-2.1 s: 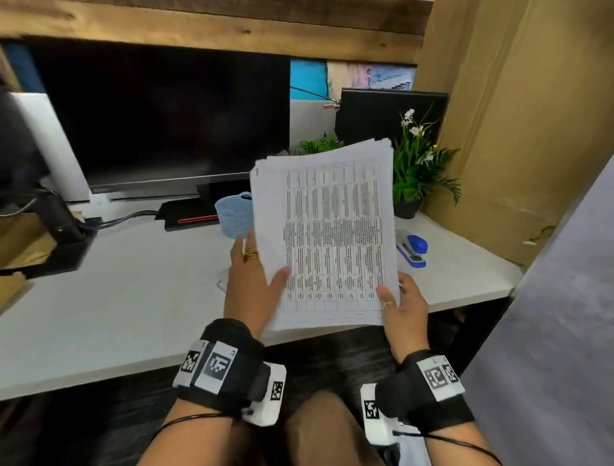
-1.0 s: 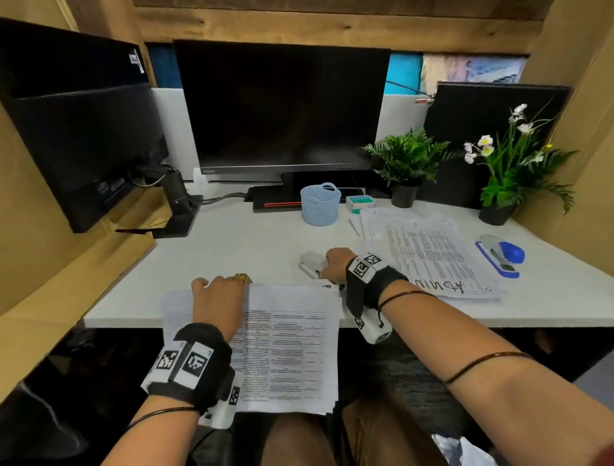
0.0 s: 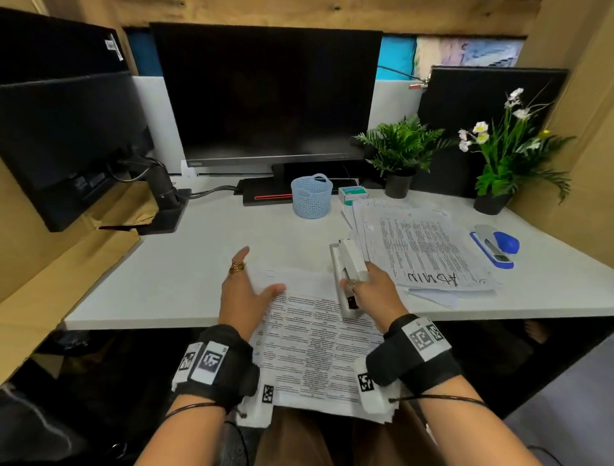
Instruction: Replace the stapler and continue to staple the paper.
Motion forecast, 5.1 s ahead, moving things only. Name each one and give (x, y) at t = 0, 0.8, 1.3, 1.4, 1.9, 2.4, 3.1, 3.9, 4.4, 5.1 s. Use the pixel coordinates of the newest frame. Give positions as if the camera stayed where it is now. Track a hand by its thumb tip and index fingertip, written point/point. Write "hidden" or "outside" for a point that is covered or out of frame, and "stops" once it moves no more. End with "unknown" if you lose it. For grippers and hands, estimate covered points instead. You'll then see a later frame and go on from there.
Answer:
grey stapler: (349, 275) (365, 256) (376, 264) (375, 263) (376, 268) (361, 268) (316, 259) (328, 265) stops
set of printed sheets: (312, 341) (319, 332) (338, 327) (338, 328) (343, 328) (336, 335) (303, 352) (361, 322) (426, 319) (534, 396)
left hand: (285, 284)/(251, 248) (314, 274)/(309, 286) (334, 280)/(334, 284) (336, 282)/(335, 290) (335, 278)/(334, 287) (327, 289)/(322, 315) (287, 295)/(280, 310) (352, 324)/(361, 319) (381, 304)/(376, 264) (493, 361)/(482, 357)
right hand: (341, 280)/(346, 270) (372, 233)/(378, 223) (377, 232)/(374, 237) (374, 229)/(374, 235) (383, 236)/(376, 244) (358, 238)/(356, 238) (309, 248)/(325, 240) (383, 300)/(378, 293) (442, 296)/(448, 282) (565, 389)/(520, 354)

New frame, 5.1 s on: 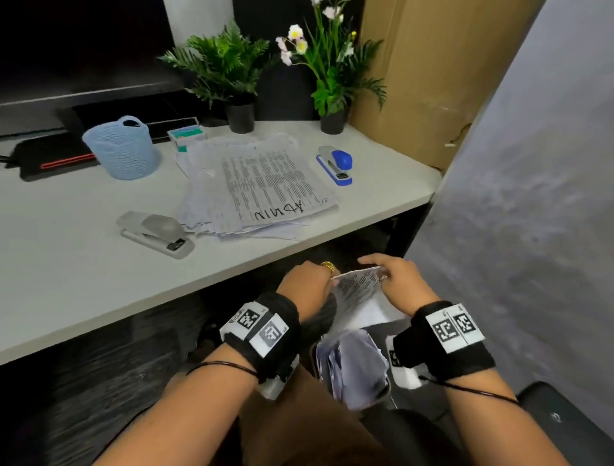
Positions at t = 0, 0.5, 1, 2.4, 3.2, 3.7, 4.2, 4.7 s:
set of printed sheets: (363, 298) (371, 299) (376, 325) (339, 348) hidden hidden hidden hidden
printed sheets marked ADMIN: (266, 183) (266, 183) (266, 183) (266, 183) (264, 209) (270, 204) (208, 187) (104, 376)
left hand: (337, 277)/(333, 275) (370, 323)/(368, 299) (341, 235)/(334, 195) (339, 228)/(314, 194) (293, 255)/(301, 227) (276, 256)/(273, 231) (111, 228)/(108, 199) outside/(1, 282)
right hand: (390, 280)/(358, 262) (389, 291)/(387, 274) (406, 295)/(395, 283) (330, 303)/(341, 288) (321, 237)/(330, 231) (329, 237)/(326, 224) (264, 245)/(263, 228) (132, 166)/(147, 177)

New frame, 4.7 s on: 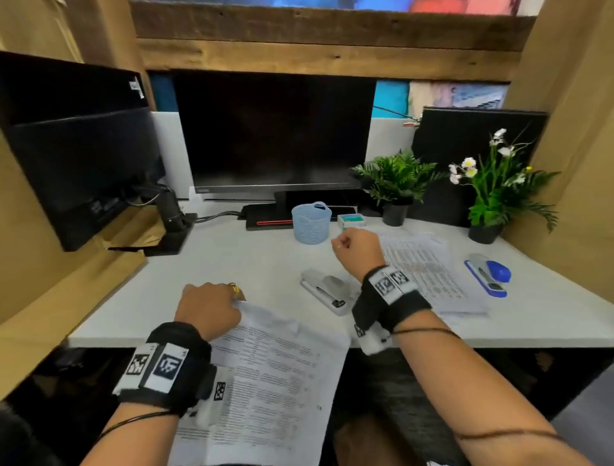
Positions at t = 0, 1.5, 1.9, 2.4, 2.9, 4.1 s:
grey stapler: (327, 291) (382, 280) (410, 306) (393, 316) (418, 304) (406, 318)
printed sheets marked ADMIN: (264, 389) (300, 362) (303, 358) (310, 349) (294, 371) (318, 402)
left hand: (232, 298)/(242, 293) (305, 302)/(301, 308) (304, 301)/(305, 306) (335, 305)/(328, 299) (337, 334)/(348, 327) (367, 326)/(358, 325)
right hand: (336, 240)/(340, 249) (381, 256)/(386, 257) (401, 286)/(402, 288) (368, 313)/(386, 303) (426, 275)/(414, 277) (416, 275)/(402, 284)

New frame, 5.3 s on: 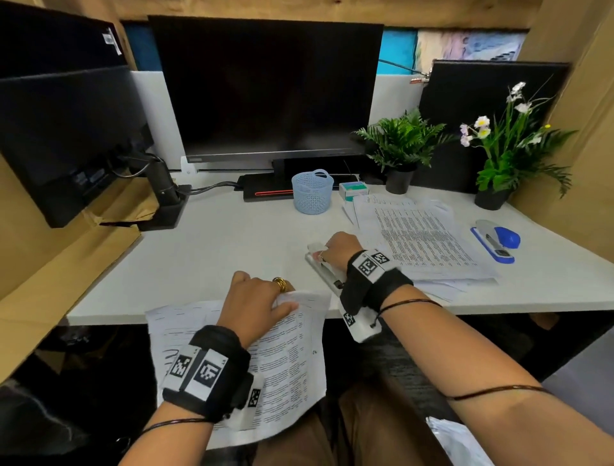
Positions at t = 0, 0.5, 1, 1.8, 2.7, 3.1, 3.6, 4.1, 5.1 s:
grey stapler: (324, 266) (337, 263) stops
printed sheets marked ADMIN: (254, 365) (306, 305) (349, 313) (509, 399) (454, 444) hidden hidden hidden hidden
set of printed sheets: (420, 238) (420, 238) (420, 238) (420, 238) (420, 238) (426, 249) (432, 265) (427, 243) (304, 333)
left hand: (301, 293)/(295, 284) (314, 259)/(319, 256) (367, 288)/(367, 290) (520, 435)/(543, 401) (497, 313)/(474, 272) (485, 299)/(453, 263) (465, 313)/(449, 282) (416, 236)/(359, 184) (277, 251)/(276, 261)
right hand: (311, 252)/(329, 256) (362, 263)/(354, 262) (411, 283)/(403, 276) (568, 400)/(553, 373) (454, 407)/(468, 406) (510, 317)/(493, 320) (490, 300)/(485, 293) (508, 288)/(504, 279) (351, 234)/(358, 239)

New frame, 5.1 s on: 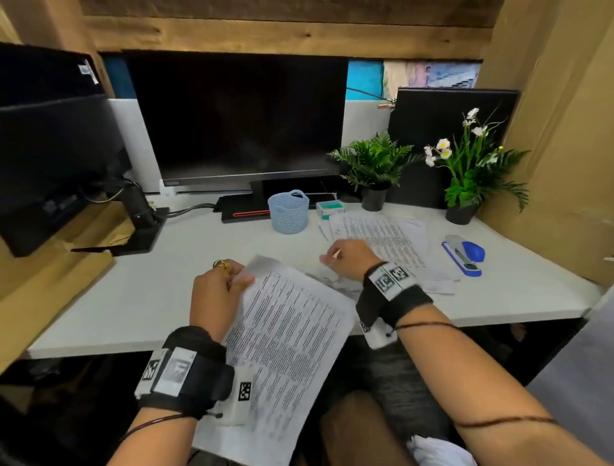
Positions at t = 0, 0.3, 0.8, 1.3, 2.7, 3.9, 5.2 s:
grey stapler: (331, 283) (297, 282) (314, 242) (343, 269) (351, 274) (302, 285) (302, 285)
set of printed sheets: (278, 356) (254, 369) (253, 371) (285, 365) (296, 368) (274, 374) (362, 382)
left hand: (247, 273)/(246, 284) (238, 280)/(239, 281) (256, 281)/(255, 276) (295, 283)/(287, 286) (307, 286)/(312, 290) (246, 288)/(250, 296) (343, 316)/(364, 307)
right hand: (321, 254)/(329, 259) (298, 290)/(309, 283) (311, 227)/(309, 231) (346, 238)/(343, 244) (354, 237)/(348, 247) (273, 280)/(279, 263) (390, 315)/(369, 304)

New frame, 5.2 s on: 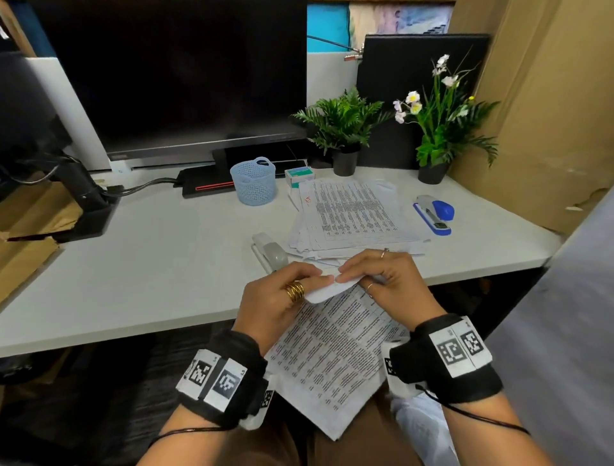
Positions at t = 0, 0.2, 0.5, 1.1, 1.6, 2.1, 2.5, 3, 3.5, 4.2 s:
set of printed sheets: (331, 351) (381, 339) (433, 329) (463, 422) (433, 415) (421, 410) hidden hidden hidden hidden
printed sheets with red mark: (350, 211) (350, 211) (350, 211) (350, 211) (350, 211) (350, 211) (350, 211) (354, 234) (352, 207) (228, 307)
left hand: (311, 286)/(331, 275) (350, 294)/(368, 285) (418, 287)/(430, 279) (409, 290)/(416, 248) (409, 292)/(418, 248) (404, 291)/(416, 249) (413, 280)/(399, 241) (386, 275)/(373, 259) (376, 257)/(373, 240) (258, 280)/(250, 255)
right hand: (360, 281)/(337, 272) (404, 286)/(376, 278) (461, 304)/(429, 286) (485, 383)/(466, 385) (445, 397)/(446, 391) (425, 370)/(436, 374) (430, 267)/(423, 274) (410, 265)/(427, 258) (419, 240)/(414, 230) (309, 263)/(297, 260)

